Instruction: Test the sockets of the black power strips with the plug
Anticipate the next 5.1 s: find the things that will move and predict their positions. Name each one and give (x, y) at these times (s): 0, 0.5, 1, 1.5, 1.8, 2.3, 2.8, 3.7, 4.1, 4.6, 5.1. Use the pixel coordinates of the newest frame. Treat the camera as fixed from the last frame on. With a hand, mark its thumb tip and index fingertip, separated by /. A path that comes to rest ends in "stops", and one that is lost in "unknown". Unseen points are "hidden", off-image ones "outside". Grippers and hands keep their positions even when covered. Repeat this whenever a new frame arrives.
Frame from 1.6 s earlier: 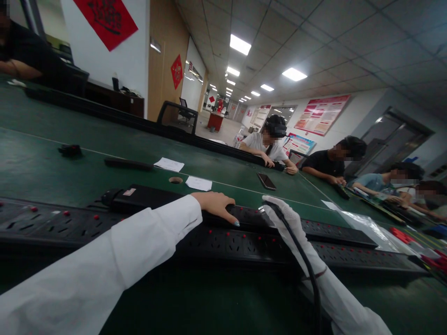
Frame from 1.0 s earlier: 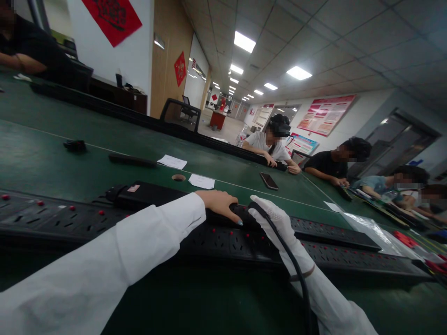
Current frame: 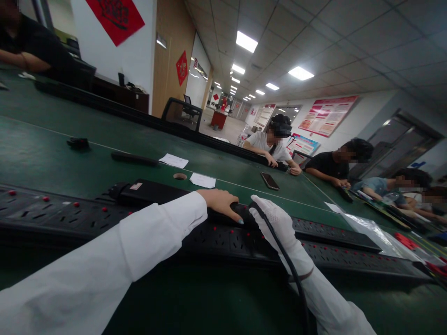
black plug with cord: (253, 207) (243, 211) (247, 210) stops
left hand: (242, 221)/(238, 206) (241, 221)/(238, 206) (240, 201)/(232, 202) (235, 200)/(231, 201) stops

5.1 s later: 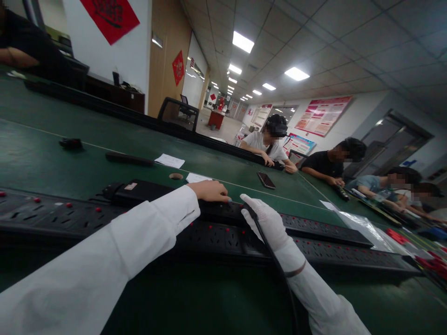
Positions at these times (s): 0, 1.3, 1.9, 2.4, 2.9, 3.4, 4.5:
black plug with cord: (243, 207) (246, 207) (247, 205) (247, 203) (229, 198) (231, 201) (224, 203)
right hand: (246, 211)/(242, 195) (248, 210)/(245, 196) (247, 209)/(246, 196) (250, 207)/(250, 193) (233, 202)/(231, 189) (233, 204)/(232, 191) (229, 206)/(226, 196)

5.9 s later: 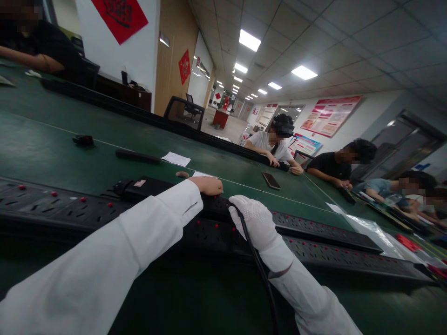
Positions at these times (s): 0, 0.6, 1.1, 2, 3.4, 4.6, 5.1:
right hand: (233, 208)/(230, 199) (234, 208)/(233, 193) (235, 208)/(233, 193) (235, 208)/(233, 193) (235, 207)/(232, 193) (235, 207)/(233, 193) (238, 205)/(236, 190)

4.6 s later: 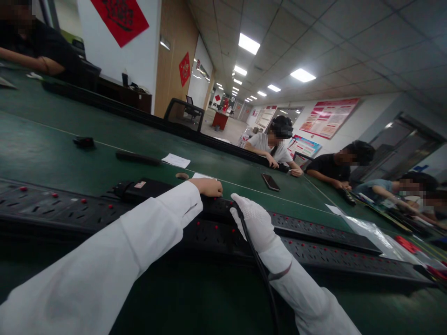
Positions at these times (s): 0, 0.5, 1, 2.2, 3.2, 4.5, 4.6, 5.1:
black plug with cord: (234, 206) (237, 202) (242, 198) (215, 197) (215, 201) stops
right hand: (236, 209)/(234, 195) (238, 206)/(236, 191) (239, 202)/(241, 188) (216, 201)/(218, 189) (216, 205)/(217, 190) unknown

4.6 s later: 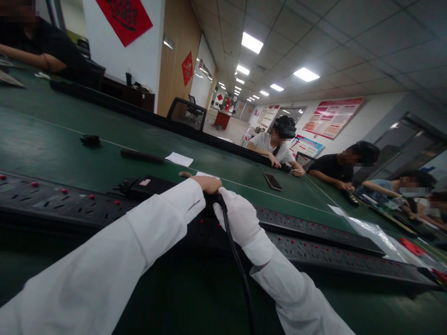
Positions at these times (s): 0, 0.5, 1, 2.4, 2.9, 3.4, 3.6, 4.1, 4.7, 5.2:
left hand: (220, 193)/(218, 194) (220, 193)/(218, 194) (220, 193)/(218, 194) (227, 191)/(225, 191) (235, 188)/(223, 193) (234, 189)/(224, 196) (225, 193)/(223, 195) (208, 185)/(202, 187) (197, 183)/(194, 186) unknown

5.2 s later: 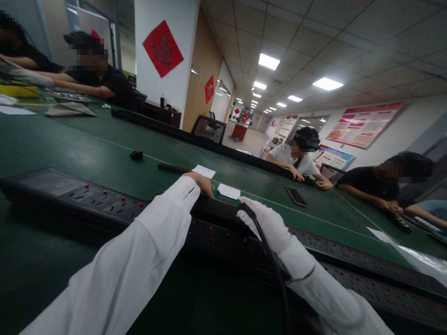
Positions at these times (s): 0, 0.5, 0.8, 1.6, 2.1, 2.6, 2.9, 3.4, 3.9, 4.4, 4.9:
black plug with cord: (244, 208) (230, 204) (226, 204) (230, 209) stops
right hand: (242, 210)/(242, 196) (226, 207)/(226, 194) (226, 209)/(227, 191) (235, 214)/(229, 192) (236, 212)/(228, 193) (234, 215)/(228, 195) (230, 215)/(227, 194) stops

